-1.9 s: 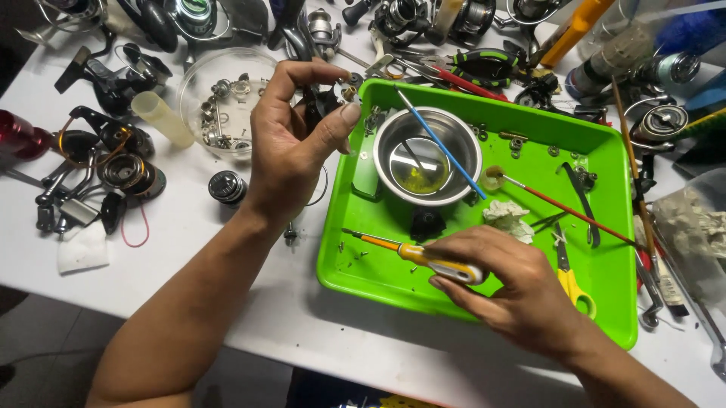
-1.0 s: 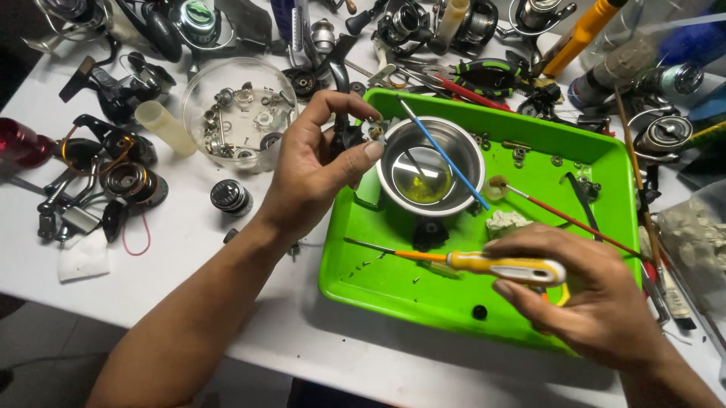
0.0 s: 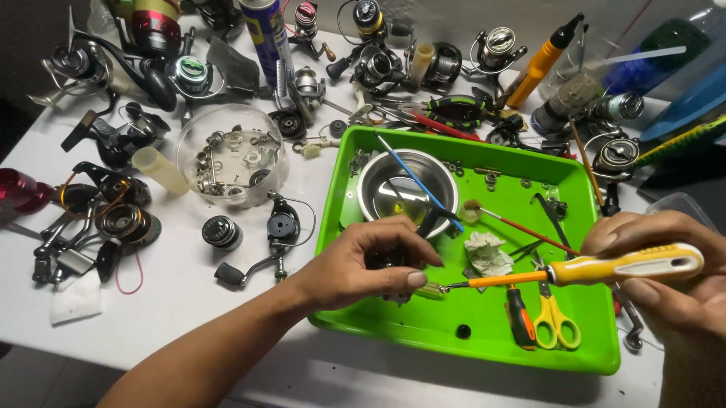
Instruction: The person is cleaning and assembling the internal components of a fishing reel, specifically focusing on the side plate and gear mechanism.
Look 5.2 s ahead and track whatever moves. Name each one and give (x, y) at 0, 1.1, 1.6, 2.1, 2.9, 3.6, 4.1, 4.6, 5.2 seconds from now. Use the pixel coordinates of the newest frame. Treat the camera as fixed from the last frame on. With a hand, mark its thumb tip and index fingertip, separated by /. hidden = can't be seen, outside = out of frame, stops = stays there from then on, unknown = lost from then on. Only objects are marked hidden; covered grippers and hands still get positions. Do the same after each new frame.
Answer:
yellow and white screwdriver: (579, 271) (566, 267) (570, 272) (574, 268) (573, 270) (566, 265) (538, 291) (498, 320) (574, 282)
left hand: (423, 278)/(437, 265) (433, 294)/(437, 283) (434, 293)/(439, 281) (428, 288)/(432, 277) (427, 285)/(434, 281) (426, 285)/(430, 282) (421, 265)/(421, 265) (422, 264)/(423, 264) (433, 295)/(432, 287)
right hand: (631, 287)/(615, 244) (619, 279)/(600, 245) (620, 281)/(598, 248) (617, 271)/(594, 246) (630, 269)/(599, 245) (617, 263)/(591, 242) (552, 295)/(543, 277) (494, 334)/(495, 317) (618, 288)/(599, 263)

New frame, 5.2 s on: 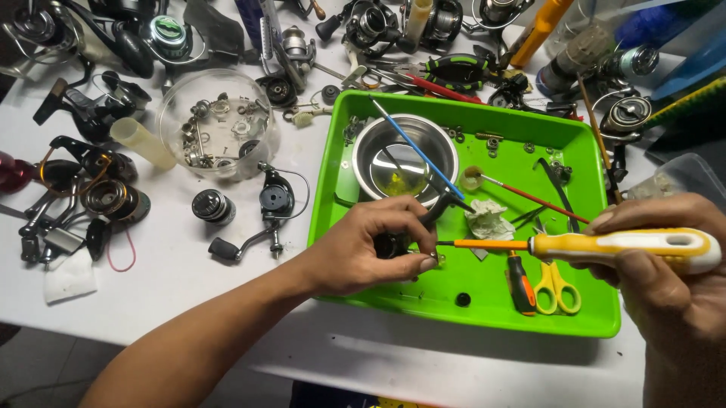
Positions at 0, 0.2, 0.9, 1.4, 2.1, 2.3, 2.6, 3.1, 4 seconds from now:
black fishing reel body: (395, 243) (395, 247) (397, 250) (398, 248) (394, 242) (391, 236) (401, 231) stops
yellow and white screwdriver: (579, 247) (578, 253) (574, 261) (571, 269) (571, 258) (581, 257) (578, 277) (563, 285) (558, 285)
left hand: (431, 264)/(430, 256) (433, 268)/(433, 263) (434, 272)/(436, 267) (431, 271)/(435, 266) (430, 261)/(439, 256) (420, 240)/(436, 242) (402, 229)/(434, 212) (404, 229)/(436, 210) (408, 232)/(438, 208)
right hand: (626, 252)/(606, 227) (626, 255)/(603, 229) (619, 267)/(595, 240) (614, 285)/(591, 256) (622, 266)/(599, 236) (636, 273)/(608, 239) (632, 308)/(607, 261) (603, 316)/(582, 273) (595, 312)/(579, 273)

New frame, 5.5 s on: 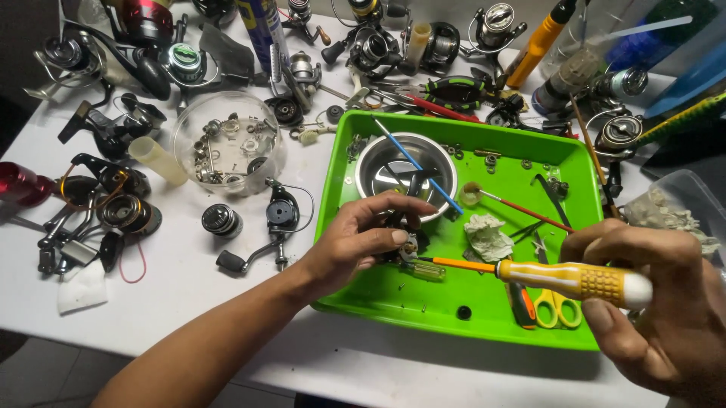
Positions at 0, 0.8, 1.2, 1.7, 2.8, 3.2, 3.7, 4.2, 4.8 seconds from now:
black fishing reel body: (402, 230) (400, 230) (397, 228) (397, 228) (388, 228) (388, 238) stops
yellow and white screwdriver: (533, 274) (520, 267) (518, 269) (517, 268) (540, 249) (517, 262) (517, 261) (515, 261) (505, 266)
left hand: (402, 238)/(429, 213) (407, 240)/(425, 216) (405, 237)/(422, 213) (406, 239)/(421, 218) (405, 244)/(422, 215) (411, 254)/(429, 222) stops
right hand: (597, 302)/(608, 251) (576, 284)/(578, 257) (572, 290)/(594, 286) (573, 289)/(568, 250) (554, 275)/(555, 239) (531, 281)/(522, 252) (535, 279)/(523, 253) (532, 282)/(519, 253) (503, 289)/(500, 254)

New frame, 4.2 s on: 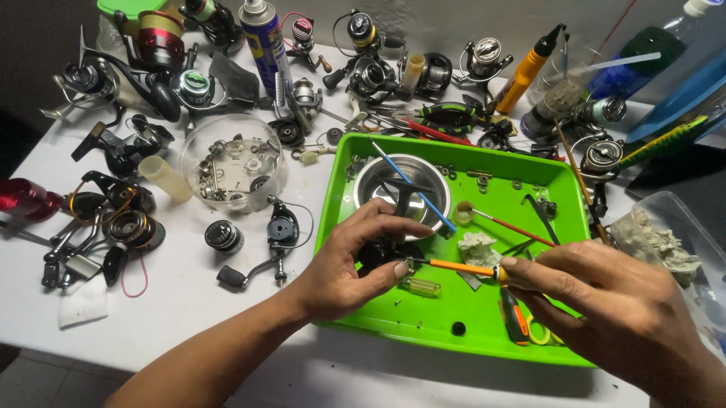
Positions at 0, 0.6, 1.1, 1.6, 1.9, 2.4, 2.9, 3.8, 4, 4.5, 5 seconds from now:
black fishing reel body: (385, 250) (389, 254) (395, 249) (403, 253) (396, 245) (381, 241) (390, 249) (376, 217) (373, 219) (410, 279) (406, 278)
yellow and white screwdriver: (503, 273) (497, 279) (493, 293) (496, 293) (507, 267) (493, 276) (490, 297) (519, 284) (515, 288) (505, 300) (505, 300)
left hand: (405, 267)/(424, 233) (407, 266)/(425, 235) (410, 269)/(436, 250) (409, 274)/(441, 253) (404, 261)/(422, 220) (403, 252)/(418, 209) (411, 258)/(423, 219) (380, 239)/(399, 191) (355, 238)/(394, 180) (382, 276)/(442, 248) (384, 248)/(450, 243)
right hand: (519, 293)/(507, 265) (494, 301)/(490, 268) (479, 295)/(461, 286) (483, 288)/(460, 290) (483, 282)/(481, 259) (481, 289)/(478, 269) (474, 302)/(470, 302) (511, 303)/(512, 278) (509, 303)/(521, 287) (479, 262)/(481, 199) (469, 245)/(452, 245)

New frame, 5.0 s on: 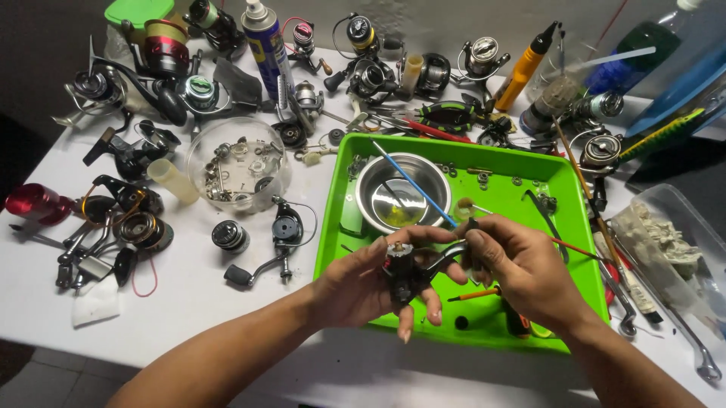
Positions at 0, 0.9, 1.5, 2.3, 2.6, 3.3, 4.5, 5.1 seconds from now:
black fishing reel body: (410, 273) (403, 240) (407, 245) (411, 258) (418, 267) (414, 286) (420, 288) (424, 286)
crumpled white tissue: (479, 263) (480, 251) (452, 248) (447, 279) (430, 299) (430, 274) (426, 265) (447, 257)
left hand: (387, 242)/(452, 237) (388, 244)/(418, 203) (393, 258)/(427, 205) (427, 298)/(440, 220) (436, 325)/(447, 229) (400, 283)/(459, 244) (383, 237)/(454, 237) (384, 243)/(461, 242)
right hand: (471, 240)/(454, 241) (481, 257)/(487, 242) (469, 275)/(458, 257) (467, 310)/(469, 293) (444, 343)/(434, 311) (452, 305)/(444, 283) (436, 293)/(431, 280) (451, 271)/(459, 269)

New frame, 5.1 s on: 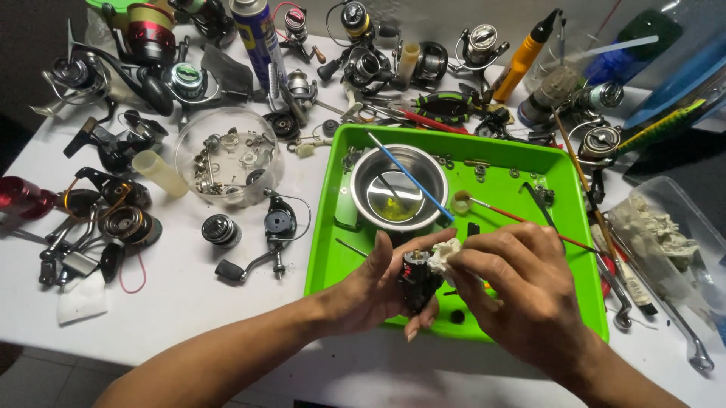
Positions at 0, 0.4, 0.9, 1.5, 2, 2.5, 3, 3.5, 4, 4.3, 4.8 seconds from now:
black fishing reel body: (419, 281) (418, 284) (417, 290) (411, 261) (408, 261) (415, 265) (419, 272) (423, 274) stops
crumpled white tissue: (445, 256) (447, 261) (436, 271) (505, 233) (438, 253) (445, 263) (443, 269) (451, 265) (461, 278) (474, 279) (451, 264)
left hand: (378, 238)/(457, 235) (381, 241)/(460, 238) (396, 270)/(455, 233) (391, 228)/(439, 213) (393, 223)/(441, 213) (391, 231)/(448, 218) (395, 246)/(453, 233) (402, 254)/(453, 228) (414, 254)/(456, 226) (407, 246)/(451, 221) (413, 253)/(453, 225)
right hand: (446, 266)/(455, 263) (446, 270)/(454, 264) (442, 286)/(438, 275) (509, 240)/(524, 226) (446, 275)/(438, 250) (447, 278)/(451, 266) (443, 277)/(449, 271) (445, 269)/(450, 262) (448, 273)/(454, 272) (468, 272)/(470, 270) (443, 265)/(454, 265)

